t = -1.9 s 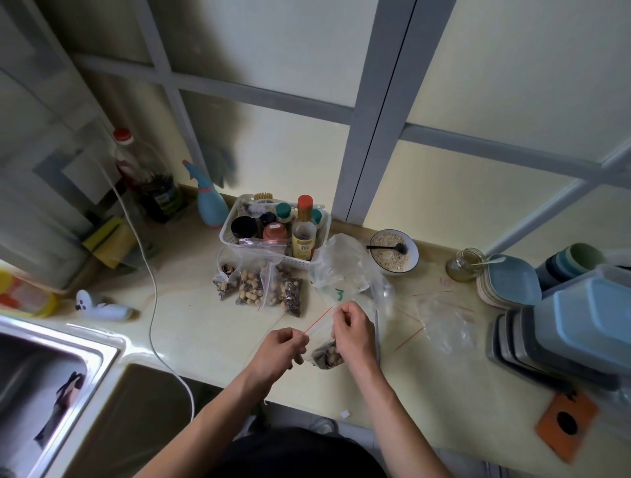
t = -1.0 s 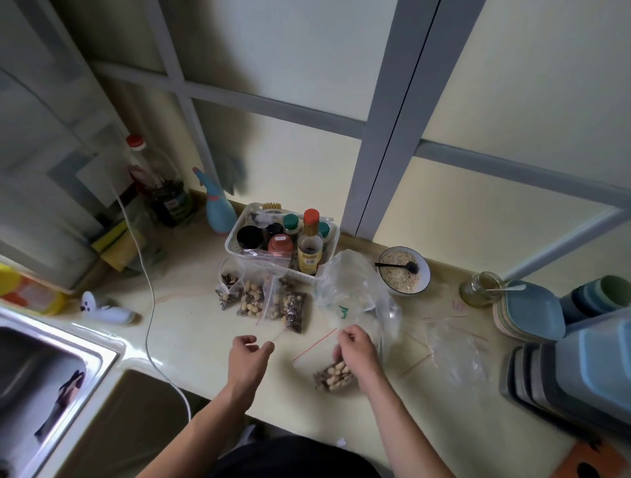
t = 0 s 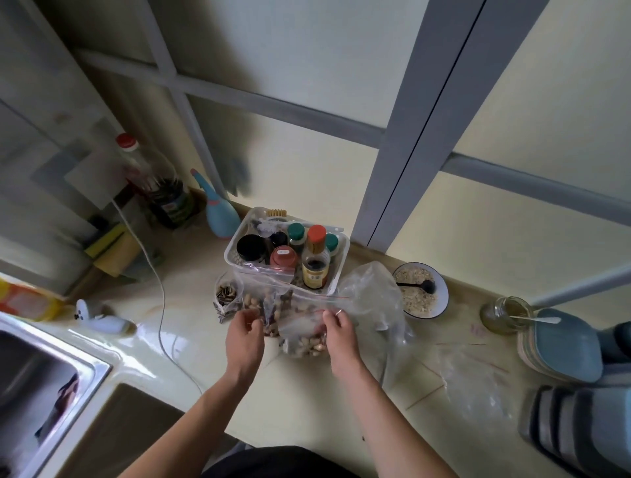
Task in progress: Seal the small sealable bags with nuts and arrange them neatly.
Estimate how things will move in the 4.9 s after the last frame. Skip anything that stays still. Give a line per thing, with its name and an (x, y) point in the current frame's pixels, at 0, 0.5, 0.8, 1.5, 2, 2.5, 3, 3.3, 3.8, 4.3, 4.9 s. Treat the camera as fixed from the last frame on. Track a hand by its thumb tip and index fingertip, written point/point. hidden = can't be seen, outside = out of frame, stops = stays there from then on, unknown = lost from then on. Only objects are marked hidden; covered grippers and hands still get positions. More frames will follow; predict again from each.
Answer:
small zip bag of nuts: (306, 330) (305, 324) (304, 325) (291, 336) stops
small zip bag of nuts: (279, 310) (276, 300) (273, 312) (271, 381) (278, 392) (279, 405) (280, 388) (281, 392) (289, 404) (279, 419) (274, 420)
left hand: (259, 321)/(262, 315) (256, 301)/(265, 275) (258, 296)/(255, 294) (256, 356)/(246, 348) (262, 361)/(263, 405) (259, 368)/(269, 403) (249, 358)/(266, 378) (253, 361)/(269, 375) (276, 364)/(283, 387) (278, 386)/(277, 396) (277, 388)/(275, 395)
right hand: (327, 315)/(321, 318) (325, 325)/(336, 313) (316, 338)/(312, 337) (270, 365)/(275, 365) (312, 365)/(282, 393) (315, 376)/(287, 402) (318, 365)/(293, 394) (323, 359)/(297, 385) (322, 367)/(303, 390) (299, 375)/(290, 406) (285, 382)/(281, 391)

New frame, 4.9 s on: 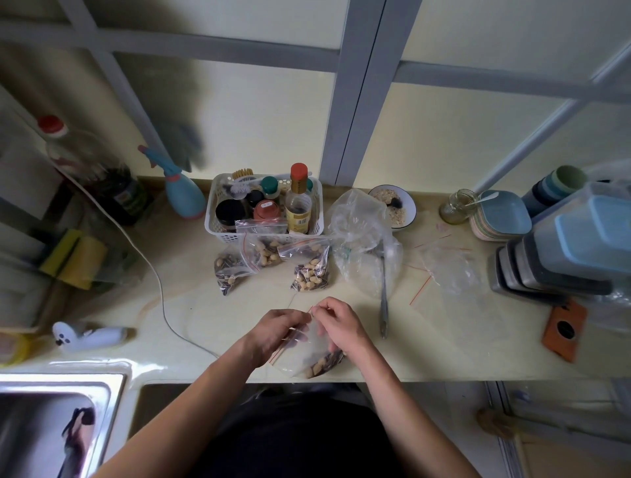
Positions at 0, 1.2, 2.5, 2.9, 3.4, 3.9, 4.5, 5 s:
small zip bag of nuts: (312, 352) (307, 351) (305, 349) (304, 349) (306, 346) (306, 348) (318, 344) (341, 341)
left hand: (310, 317)/(310, 324) (305, 320)/(305, 326) (298, 331)/(301, 335) (298, 330)/(299, 332) (294, 325)/(296, 333) (295, 329)/(297, 337) (306, 329)/(308, 334) (320, 321)/(320, 330)
right hand: (315, 310)/(313, 319) (314, 313)/(313, 318) (309, 316)/(310, 323) (303, 318)/(309, 327) (309, 315)/(312, 324) (312, 320)/(315, 330) (322, 317)/(328, 327) (329, 314)/(336, 321)

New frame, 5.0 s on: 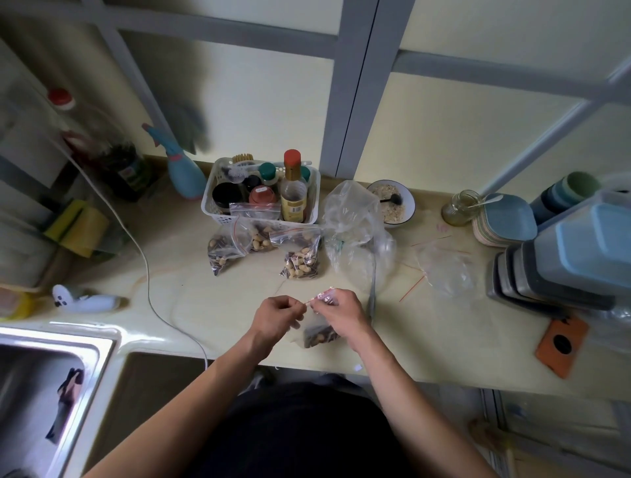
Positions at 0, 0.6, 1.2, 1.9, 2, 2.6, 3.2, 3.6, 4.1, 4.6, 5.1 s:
small zip bag of nuts: (317, 328) (325, 323) (334, 311) (315, 300) (310, 296) (310, 270) (310, 261) stops
small zip bag of dark mixed nuts: (223, 251) (223, 251) (223, 251) (223, 251) (223, 251) (223, 251) (223, 251) (246, 259) (280, 286) (305, 287) (302, 302)
left hand: (301, 308)/(301, 316) (306, 304)/(305, 315) (311, 305)/(312, 314) (284, 280)/(284, 291) (297, 287)/(298, 294) (278, 281)/(277, 278) (225, 290)/(233, 289) (188, 276)/(191, 277) (260, 271)/(257, 267) (293, 263)/(296, 273) (281, 264)/(307, 284)
right hand: (310, 302)/(317, 309) (314, 298)/(318, 304) (332, 286)/(332, 287) (316, 276)/(316, 279) (315, 271)/(314, 275) (333, 262)/(340, 263) (232, 256)/(234, 238) (242, 247)/(236, 251) (284, 265)/(291, 256) (322, 252)/(316, 251) (308, 265)/(308, 288)

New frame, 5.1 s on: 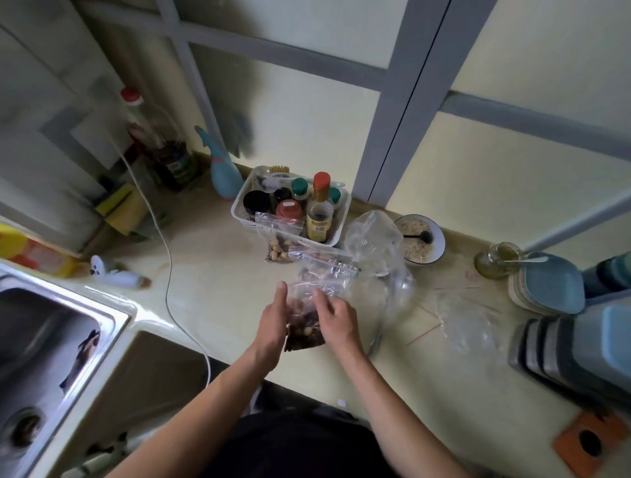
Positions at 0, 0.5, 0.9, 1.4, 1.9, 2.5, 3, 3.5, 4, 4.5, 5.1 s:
small zip bag of dark mixed nuts: (305, 322) (305, 333) (307, 347) (300, 333) (298, 359) (303, 363) (298, 356) (299, 355) (300, 355) (305, 352) (313, 342)
left hand: (287, 283)/(309, 309) (278, 289)/(293, 310) (276, 301)/(293, 319) (277, 310)/(289, 327) (278, 320)/(294, 331) (291, 336)/(296, 340) (292, 328)/(291, 337) (296, 325)/(294, 337) (297, 328)/(296, 338) (299, 334)/(298, 345) (292, 339)/(290, 349)
right hand: (315, 289)/(311, 311) (323, 288)/(308, 312) (332, 298)/(313, 320) (317, 301)/(306, 318) (323, 308)/(310, 320) (304, 323)/(299, 331) (297, 322)/(294, 328) (300, 319)/(298, 326) (304, 322)/(301, 327) (322, 321)/(317, 327) (338, 312)/(334, 316)

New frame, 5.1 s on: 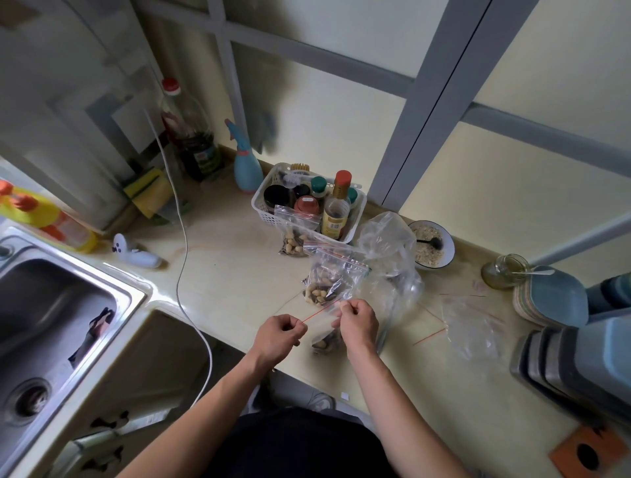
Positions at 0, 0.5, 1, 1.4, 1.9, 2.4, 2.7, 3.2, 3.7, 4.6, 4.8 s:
small zip bag of dark mixed nuts: (322, 332) (323, 330) (309, 323) (322, 302) (315, 288) stops
small zip bag of nuts: (294, 237) (294, 237) (294, 237) (294, 237) (294, 237) (289, 235) (271, 245) (270, 273) (274, 302) (294, 328) (296, 332)
left hand: (303, 326)/(300, 336) (296, 317)/(292, 327) (302, 314)/(291, 327) (298, 294)/(297, 299) (275, 274)/(279, 272) (257, 250)/(257, 246) (263, 241)/(264, 236) (269, 226)/(260, 255) (272, 249)/(268, 278) (290, 297)/(292, 305) (297, 311)/(293, 318)
right hand: (348, 306)/(344, 309) (342, 304)/(338, 309) (339, 304)/(335, 308) (349, 296)/(350, 293) (328, 244)/(328, 235) (294, 228)/(298, 223) (275, 237)/(279, 238) (295, 234)/(277, 256) (304, 263)/(287, 282) (313, 305)/(305, 312) (302, 305)/(296, 314)

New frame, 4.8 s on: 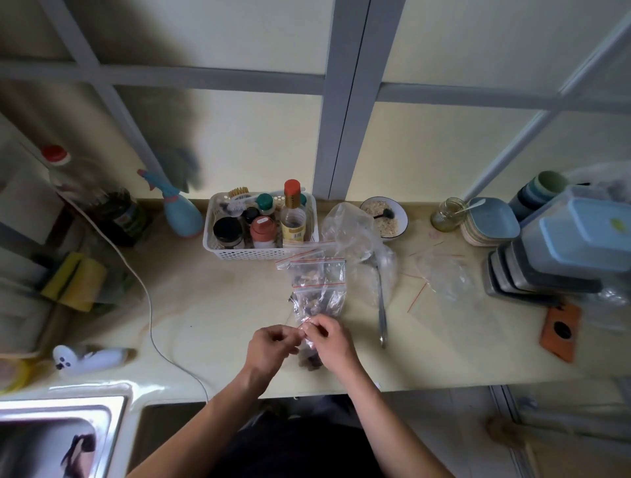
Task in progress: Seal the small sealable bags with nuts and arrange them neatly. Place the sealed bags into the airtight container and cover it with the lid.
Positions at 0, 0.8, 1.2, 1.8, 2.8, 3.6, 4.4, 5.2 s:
small zip bag of nuts: (310, 352) (308, 349) (309, 348) (309, 349) (317, 339) (346, 337) (299, 325) (299, 325)
left hand: (305, 331)/(303, 341) (298, 327)/(297, 335) (299, 329)/(299, 336) (296, 333)/(296, 341) (293, 332)/(295, 343) (321, 345)/(315, 320) (348, 292)/(351, 284) (538, 229)/(536, 246)
right hand: (305, 324)/(304, 335) (303, 323)/(304, 330) (313, 322)/(313, 327) (303, 329)/(303, 336) (329, 313)/(329, 321) (356, 322)/(357, 325) (399, 294)/(398, 291) outside

